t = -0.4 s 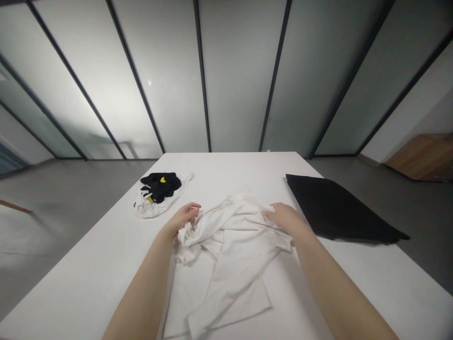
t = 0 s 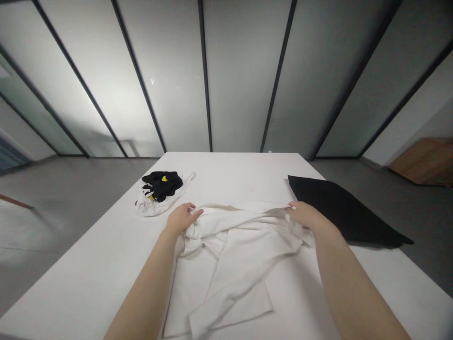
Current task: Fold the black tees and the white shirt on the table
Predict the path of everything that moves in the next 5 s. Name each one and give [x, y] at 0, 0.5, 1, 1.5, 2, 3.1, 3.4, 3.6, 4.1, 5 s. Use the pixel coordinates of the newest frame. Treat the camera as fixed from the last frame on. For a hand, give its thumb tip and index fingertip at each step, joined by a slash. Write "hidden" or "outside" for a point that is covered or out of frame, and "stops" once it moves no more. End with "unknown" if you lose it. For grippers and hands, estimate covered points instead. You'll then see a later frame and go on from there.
white T-shirt: [230, 253] [227, 234] [223, 237] [222, 224] [223, 217] [226, 206] [230, 211] [231, 213] [236, 215] [236, 217]
left hand: [201, 211]/[195, 209] [168, 191]/[178, 188] [202, 204]/[197, 199] [187, 205]/[188, 199] [191, 203]/[190, 196] [180, 198]/[178, 196] [188, 201]/[186, 197] [190, 202]/[188, 198] [190, 204]/[190, 199] [192, 209]/[192, 197]
right hand: [283, 211]/[283, 211] [291, 189]/[288, 185] [251, 211]/[251, 202] [265, 208]/[275, 220] [254, 215]/[253, 212] [276, 205]/[271, 213] [286, 226]/[293, 232] [284, 239]/[289, 242] [336, 234]/[334, 234] [258, 240]/[257, 227]

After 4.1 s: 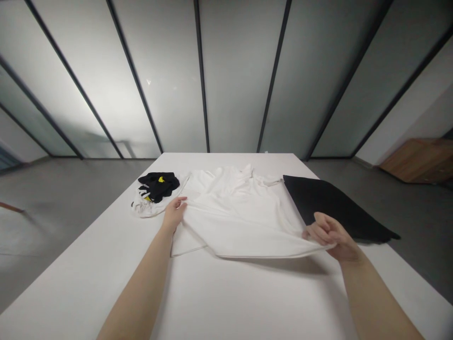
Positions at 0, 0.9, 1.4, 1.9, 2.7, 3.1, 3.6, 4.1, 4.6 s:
white T-shirt: [234, 214] [233, 217] [232, 225] [232, 229] [233, 231] [232, 231] [230, 236] [231, 242] [230, 243]
left hand: [188, 204]/[187, 199] [190, 210]/[190, 197] [182, 233]/[185, 222] [179, 243]/[174, 230] [180, 241]/[179, 230] [201, 235]/[200, 221] [202, 263]/[199, 240] [217, 228]/[211, 224] [205, 215]/[202, 206]
right hand: [329, 231]/[327, 231] [255, 238]/[254, 226] [268, 240]/[272, 220] [285, 228]/[290, 217] [282, 222]/[279, 214] [263, 229]/[263, 217] [264, 239]/[271, 223] [253, 223]/[254, 216] [252, 217]/[257, 206]

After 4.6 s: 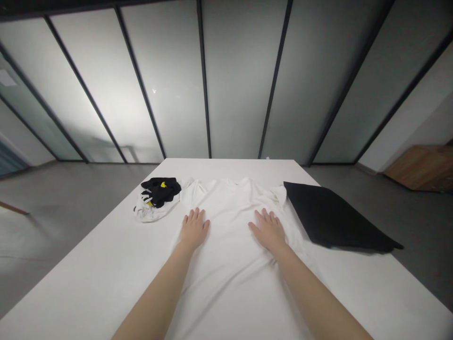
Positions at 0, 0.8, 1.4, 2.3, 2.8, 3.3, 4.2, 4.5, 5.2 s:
white T-shirt: [230, 250] [226, 251] [229, 253] [227, 256] [226, 258] [227, 262] [227, 260] [231, 264] [227, 261]
left hand: [206, 221]/[203, 212] [171, 204]/[164, 200] [213, 224]/[211, 214] [208, 210]/[203, 203] [188, 217]/[181, 212] [212, 237]/[208, 221] [204, 218]/[198, 208] unknown
right hand: [252, 224]/[257, 212] [250, 228]/[255, 215] [237, 222]/[240, 211] [251, 211]/[256, 205] [261, 219]/[266, 208] [250, 238]/[253, 224] [265, 224]/[269, 214] [274, 240]/[283, 230] [250, 208]/[253, 199]

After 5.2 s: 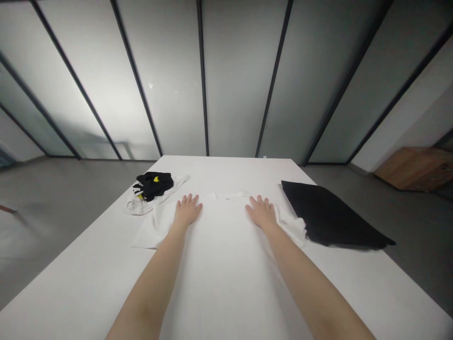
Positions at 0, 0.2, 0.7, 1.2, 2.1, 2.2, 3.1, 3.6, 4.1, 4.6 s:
left hand: [199, 205]/[196, 196] [194, 207]/[191, 199] [212, 213]/[210, 204] [207, 209]/[204, 200] [202, 201]/[198, 193] [198, 202]/[195, 194] [219, 211]/[213, 200] [204, 209]/[200, 201] stops
right hand: [248, 206]/[251, 197] [262, 206]/[265, 200] [249, 214]/[243, 205] [248, 202]/[252, 199] [240, 197]/[241, 190] [245, 198]/[247, 191] [244, 203]/[244, 197] [274, 204]/[272, 197] [292, 204]/[287, 195] [275, 211]/[277, 203]

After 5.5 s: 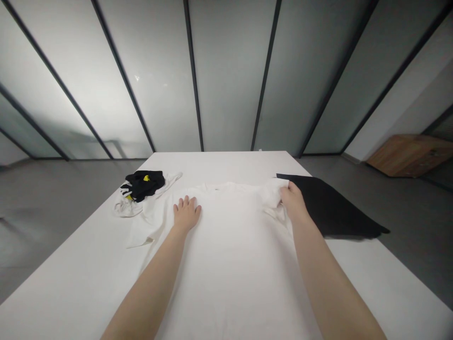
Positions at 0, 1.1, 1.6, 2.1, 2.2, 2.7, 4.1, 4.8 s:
left hand: [198, 207]/[194, 199] [256, 218]/[254, 197] [262, 215]/[250, 200] [249, 207]/[238, 197] [243, 201]/[234, 194] [233, 212]/[237, 207] [240, 212]/[245, 206] [271, 234]/[269, 238]
right hand: [278, 188]/[274, 184] [262, 202]/[260, 205] [263, 199]/[261, 196] [253, 207]/[254, 198] [254, 204]/[256, 195] [243, 208]/[245, 198] [248, 193]/[246, 192] [249, 196]/[246, 195]

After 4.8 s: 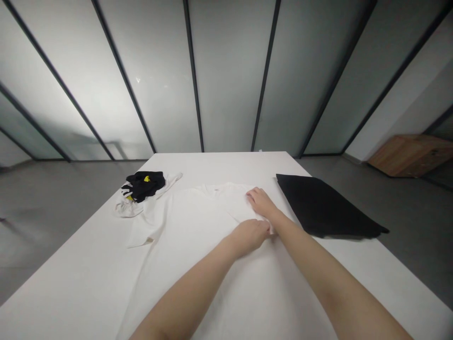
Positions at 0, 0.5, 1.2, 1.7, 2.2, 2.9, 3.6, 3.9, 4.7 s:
left hand: [270, 235]/[268, 239] [250, 222]/[250, 215] [246, 219]/[236, 205] [227, 209]/[218, 198] [217, 206]/[207, 197] [222, 200]/[212, 191] [210, 209]/[202, 198] [209, 210]/[202, 198] [195, 199]/[194, 197]
right hand: [249, 197]/[246, 196] [247, 201]/[247, 194] [243, 198]/[249, 190] [247, 195]/[250, 189] [246, 196]/[251, 188] [252, 193]/[256, 187] [246, 200]/[250, 192] [246, 209]/[250, 200] [248, 210]/[255, 200]

